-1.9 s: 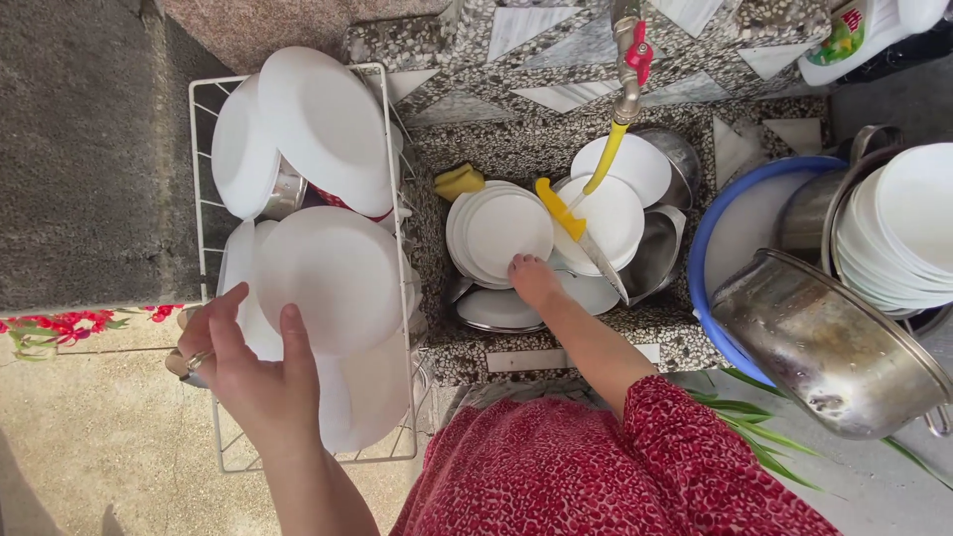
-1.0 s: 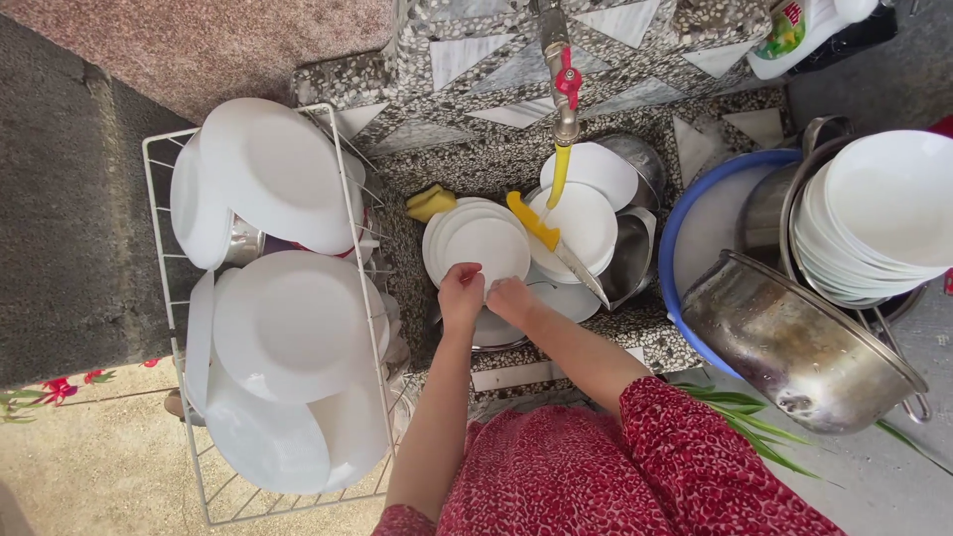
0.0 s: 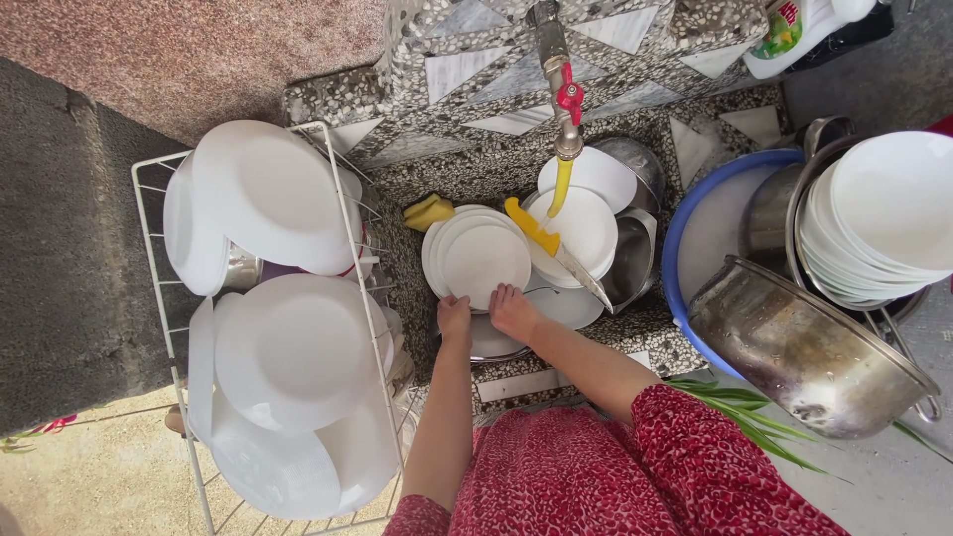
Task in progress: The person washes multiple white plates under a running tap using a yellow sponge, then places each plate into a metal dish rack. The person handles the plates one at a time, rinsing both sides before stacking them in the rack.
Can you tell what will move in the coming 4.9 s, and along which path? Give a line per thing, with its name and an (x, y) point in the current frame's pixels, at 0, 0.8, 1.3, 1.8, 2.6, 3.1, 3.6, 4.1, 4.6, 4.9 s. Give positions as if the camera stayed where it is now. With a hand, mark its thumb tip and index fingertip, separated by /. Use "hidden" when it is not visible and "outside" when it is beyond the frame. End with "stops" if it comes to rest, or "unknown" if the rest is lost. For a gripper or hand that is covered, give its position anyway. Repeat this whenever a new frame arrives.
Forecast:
small white plate: (487, 264) (486, 272) (510, 270) (493, 276) (511, 263) (511, 293) stops
small white plate: hidden hidden hidden hidden (456, 261) (485, 239) (541, 224) (511, 229) (540, 238) (534, 258)
left hand: (466, 296)/(452, 298) (444, 270)/(460, 283) (473, 260)/(481, 265) (438, 269)/(458, 282) (422, 266)/(424, 269) (436, 236)/(448, 251) (483, 224)/(510, 227) (564, 246)/(553, 216) (505, 210)/(496, 203) (526, 247)/(507, 266)
right hand: (497, 302)/(496, 294) (485, 315)/(488, 309) (524, 252)/(539, 237) (506, 258)/(526, 245) (542, 246)/(545, 243) (519, 229)/(525, 205) (504, 268)/(495, 241) (545, 221)/(544, 217) (579, 229)/(576, 228) (550, 244)/(546, 240)

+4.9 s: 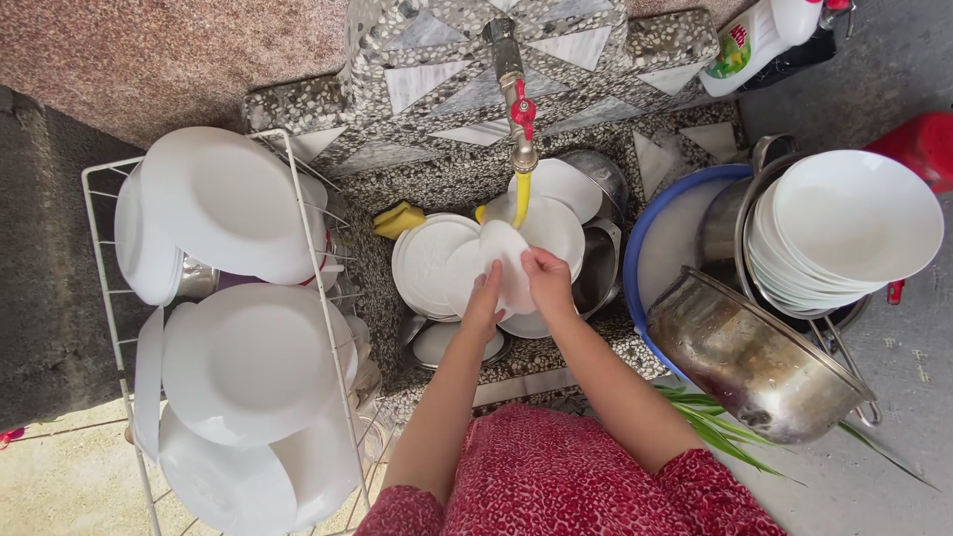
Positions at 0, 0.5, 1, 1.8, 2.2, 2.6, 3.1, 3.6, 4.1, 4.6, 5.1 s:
small white plate: (469, 281) (469, 281) (469, 281) (469, 281) (469, 281) (474, 281) (479, 281) (484, 281) (473, 264) (484, 237) (493, 270)
small white plate: (508, 266) (501, 251) (486, 249) (489, 242) (313, 243) (132, 220) (121, 252) (113, 252) stops
left hand: (500, 256)/(483, 274) (474, 247)/(489, 246) (439, 233)/(465, 241) (471, 268)/(466, 248) (252, 362)/(250, 327) (160, 457)/(151, 439) (163, 454)/(153, 444) (390, 342)/(393, 334) (423, 296)/(429, 288) (530, 244)/(526, 217) (452, 241)/(454, 258)
right hand: (524, 253)/(520, 249) (497, 261)/(517, 229) (488, 262)/(483, 254) (513, 256)/(505, 259) (395, 233)/(387, 214) (120, 214)/(138, 204) (129, 279)/(139, 238) (495, 322)/(487, 304) (481, 282)/(480, 278) (532, 236)/(529, 236) (518, 265)/(518, 264)

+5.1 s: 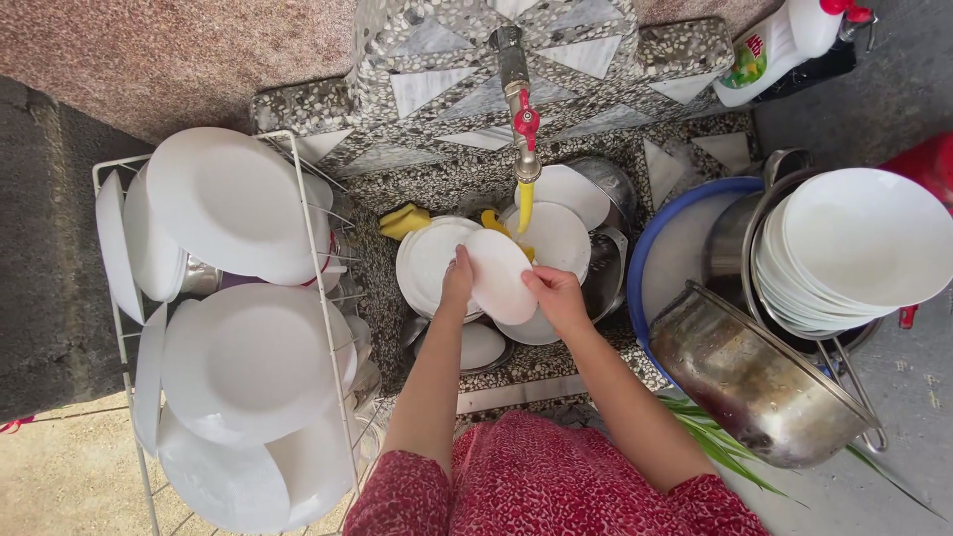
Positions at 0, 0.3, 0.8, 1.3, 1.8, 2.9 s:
small white plate: (499, 275) (496, 245) (513, 244) (517, 241) (506, 241) (199, 496)
left hand: (459, 244)/(461, 261) (472, 242)/(480, 240) (470, 237)/(495, 242) (479, 255)/(472, 260) (484, 252)/(482, 239) outside/(51, 513)
right hand: (524, 271)/(523, 270) (497, 289)/(487, 277) (474, 293)/(464, 262) (548, 241)/(550, 238) (528, 258)/(523, 262) (187, 498)/(187, 483)

